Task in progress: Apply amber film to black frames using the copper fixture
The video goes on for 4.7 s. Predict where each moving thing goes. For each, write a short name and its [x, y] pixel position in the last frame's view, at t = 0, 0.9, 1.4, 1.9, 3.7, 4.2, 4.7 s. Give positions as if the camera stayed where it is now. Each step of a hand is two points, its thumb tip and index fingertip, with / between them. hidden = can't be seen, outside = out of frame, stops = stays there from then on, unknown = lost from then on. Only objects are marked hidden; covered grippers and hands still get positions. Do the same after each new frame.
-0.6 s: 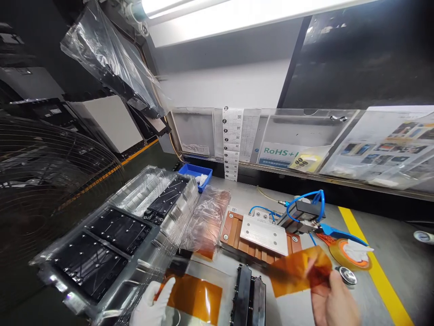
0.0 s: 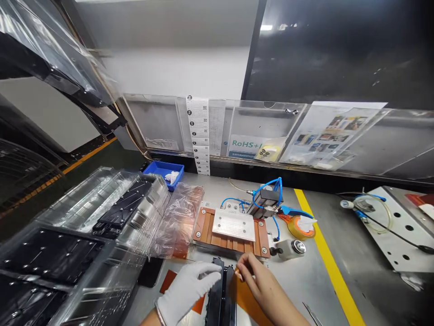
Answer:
amber film sheet: [250, 299] [236, 226] [237, 221] [237, 222] [237, 225] [237, 225] hidden
black plastic frame: [216, 294] [216, 294] [216, 294] [216, 294] [223, 263] [232, 236] [233, 225]
left hand: [217, 276]/[222, 272] [218, 223]/[212, 231] [217, 217]/[211, 222] [217, 216]/[212, 222] [221, 265]/[219, 255] [230, 246]/[231, 244] [231, 239]/[235, 235]
right hand: [240, 263]/[240, 271] [257, 232]/[259, 244] [253, 223]/[257, 232] [253, 222]/[260, 234] unknown

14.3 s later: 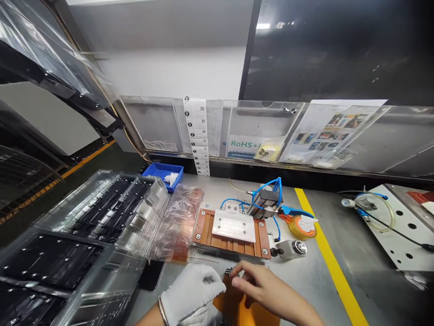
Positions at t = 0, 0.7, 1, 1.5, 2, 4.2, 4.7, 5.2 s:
amber film sheet: [244, 308] [238, 226] [238, 220] [237, 220] [238, 220] [240, 227] [240, 227] hidden
black plastic frame: [229, 274] [229, 274] [229, 274] [229, 274] [229, 274] [232, 261] [233, 235] [235, 226]
left hand: [220, 282]/[220, 291] [215, 227]/[210, 236] [218, 221]/[212, 227] [217, 219]/[211, 225] [216, 219]/[212, 223] [232, 267]/[229, 261] [227, 248]/[229, 244] [235, 240]/[238, 236]
right hand: [236, 275]/[235, 282] [257, 233]/[256, 244] [254, 225]/[260, 236] [253, 225]/[256, 231] [254, 225]/[261, 232] unknown

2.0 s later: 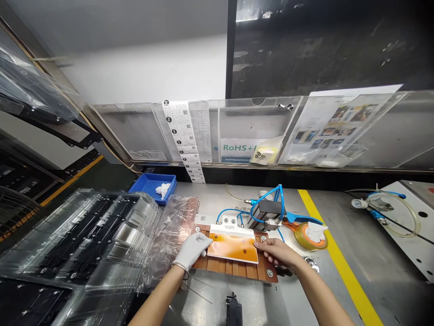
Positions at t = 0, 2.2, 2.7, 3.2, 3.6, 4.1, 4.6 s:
amber film sheet: [233, 246] [234, 259] [234, 259] hidden hidden hidden hidden
black plastic frame: [233, 311] [231, 290] [232, 256] [233, 245] [234, 245] [232, 246] outside
left hand: [211, 238]/[207, 243] [230, 303]/[228, 290] [223, 276]/[227, 269] [233, 266]/[237, 259] [237, 261]/[233, 237] [209, 247]/[207, 243] [184, 301]/[190, 296]

